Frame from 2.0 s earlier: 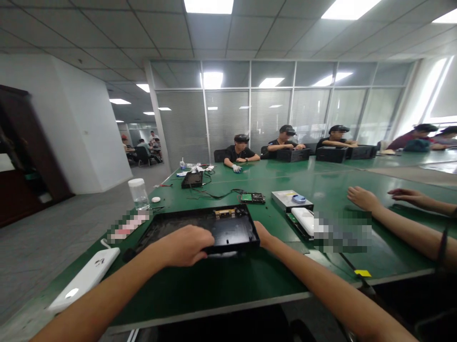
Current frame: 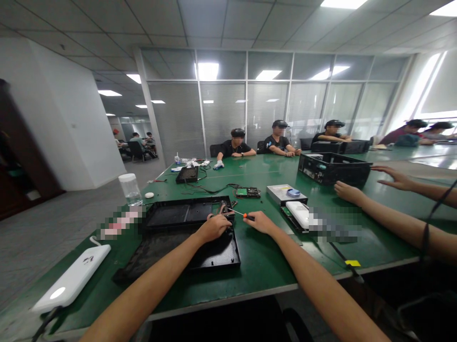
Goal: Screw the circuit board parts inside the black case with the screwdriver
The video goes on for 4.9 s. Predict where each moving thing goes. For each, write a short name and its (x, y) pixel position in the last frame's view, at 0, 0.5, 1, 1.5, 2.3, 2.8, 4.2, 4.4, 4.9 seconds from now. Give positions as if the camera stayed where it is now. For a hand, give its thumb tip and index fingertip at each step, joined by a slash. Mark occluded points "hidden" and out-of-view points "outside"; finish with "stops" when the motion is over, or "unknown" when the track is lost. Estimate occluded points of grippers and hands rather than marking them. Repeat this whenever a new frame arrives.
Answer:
orange-handled screwdriver: (245, 216) (244, 216) (244, 213) (239, 205) (241, 217) (242, 218) (233, 229) (237, 218) (242, 218)
right hand: (245, 220)/(247, 223) (245, 220)/(247, 223) (245, 219)/(246, 220) (247, 213)/(246, 209) (251, 205)/(250, 209) (251, 208)/(251, 210) (240, 235)/(239, 232) (240, 217)/(239, 214) (249, 213)/(249, 214)

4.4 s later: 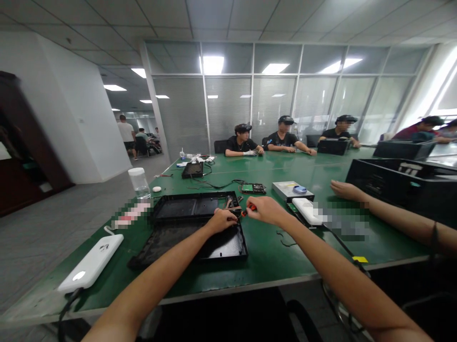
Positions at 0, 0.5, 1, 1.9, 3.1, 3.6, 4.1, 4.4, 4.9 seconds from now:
orange-handled screwdriver: (246, 212) (250, 212) (253, 237) hidden (243, 210) stops
black case with ribbon cables: (195, 208) (195, 208) (196, 208) (197, 225) (198, 250) (196, 252) stops
black cover with small circuit board: (191, 242) (191, 242) (191, 242) hidden (204, 210) stops
left hand: (236, 223)/(237, 222) (236, 223)/(239, 219) (222, 211)/(223, 209) (213, 252)/(210, 249) (216, 231)/(219, 228) (212, 228)/(214, 230) (214, 227)/(214, 228) (212, 228)/(211, 231) (202, 227)/(208, 224)
right hand: (249, 210)/(248, 207) (258, 207)/(258, 208) (254, 251)/(252, 245) (245, 229)/(240, 227) (248, 218)/(244, 215) stops

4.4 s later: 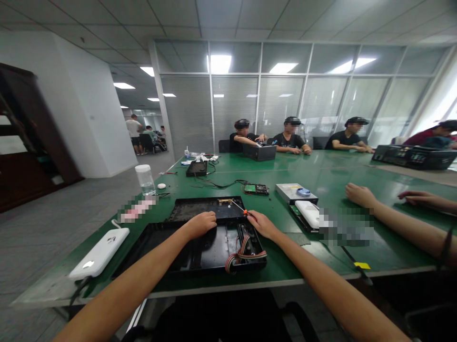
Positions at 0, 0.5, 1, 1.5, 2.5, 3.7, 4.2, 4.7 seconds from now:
orange-handled screwdriver: (245, 212) (245, 212) (245, 213) (245, 212) (246, 215) (253, 207) (260, 217) (259, 219)
left hand: (214, 227)/(214, 229) (204, 226)/(210, 223) (211, 225)/(210, 228) (211, 227)/(209, 229) (222, 229)/(222, 230) (240, 230)/(242, 230) stops
right hand: (249, 218)/(245, 217) (249, 219)/(245, 217) (249, 219)/(245, 217) (249, 219)/(245, 217) (249, 221)/(246, 220) (266, 207)/(264, 206) (269, 207)/(270, 212) (268, 209)/(268, 214)

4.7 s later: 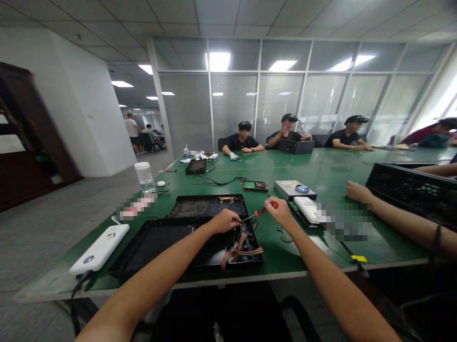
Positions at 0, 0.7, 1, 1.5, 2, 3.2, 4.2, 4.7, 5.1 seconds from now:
orange-handled screwdriver: (257, 214) (240, 208) (241, 208) (242, 209) (241, 209) (257, 198) (257, 279) (248, 250) (252, 227)
black case with ribbon cables: (196, 246) (196, 246) (196, 246) (196, 246) (196, 246) (196, 246) (196, 250) (193, 232) (195, 219)
black cover with small circuit board: (207, 207) (207, 207) (207, 207) (207, 207) (207, 207) (207, 207) (207, 207) (201, 193) (202, 222)
left hand: (239, 226)/(241, 225) (238, 226)/(240, 226) (237, 226)/(239, 226) (237, 226)/(239, 226) (237, 226)/(239, 227) (222, 224)/(222, 225) (211, 219)/(212, 218) (208, 206)/(212, 203) (205, 244)/(208, 245)
right hand: (266, 203)/(266, 209) (233, 196)/(240, 194) (238, 196)/(246, 196) (240, 198)/(246, 198) (239, 197)/(246, 197) (269, 198)/(267, 202) (272, 274)/(262, 268) (258, 251)/(253, 247) unknown

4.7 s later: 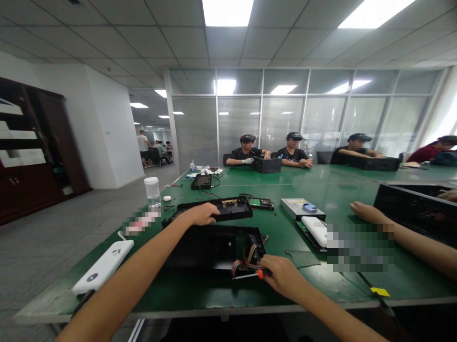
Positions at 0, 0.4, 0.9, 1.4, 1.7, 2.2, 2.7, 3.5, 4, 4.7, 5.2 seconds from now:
orange-handled screwdriver: (257, 275) (260, 249) (263, 225) (254, 230) (254, 230) (259, 224) (259, 225) (260, 224) (258, 219) (266, 231) (263, 233)
black case with ribbon cables: (200, 252) (202, 237) (203, 223) (202, 223) (201, 226) stops
black cover with small circuit board: (208, 211) (211, 241) (201, 262) (203, 269) stops
left hand: (216, 224)/(219, 221) (214, 266)/(216, 267) (208, 292)/(211, 293) (214, 240)/(214, 231) (213, 245)/(216, 238) (241, 249)/(245, 250) (245, 254)/(245, 255) (249, 251)/(249, 253) (248, 249)/(250, 251) (249, 250)/(251, 252) (248, 251)/(251, 244)

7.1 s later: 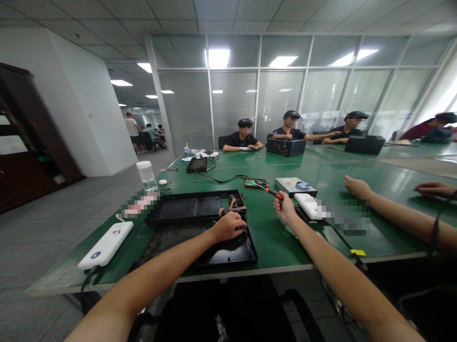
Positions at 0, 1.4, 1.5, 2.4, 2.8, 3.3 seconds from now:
black case with ribbon cables: (196, 208) (196, 219) (195, 231) (192, 243) stops
black cover with small circuit board: (199, 244) (206, 196) (206, 197) (206, 205) stops
left hand: (244, 231)/(246, 228) (205, 242)/(207, 238) (204, 254)/(206, 251) (207, 219)/(209, 214) (215, 220)/(219, 221) (212, 221)/(213, 223)

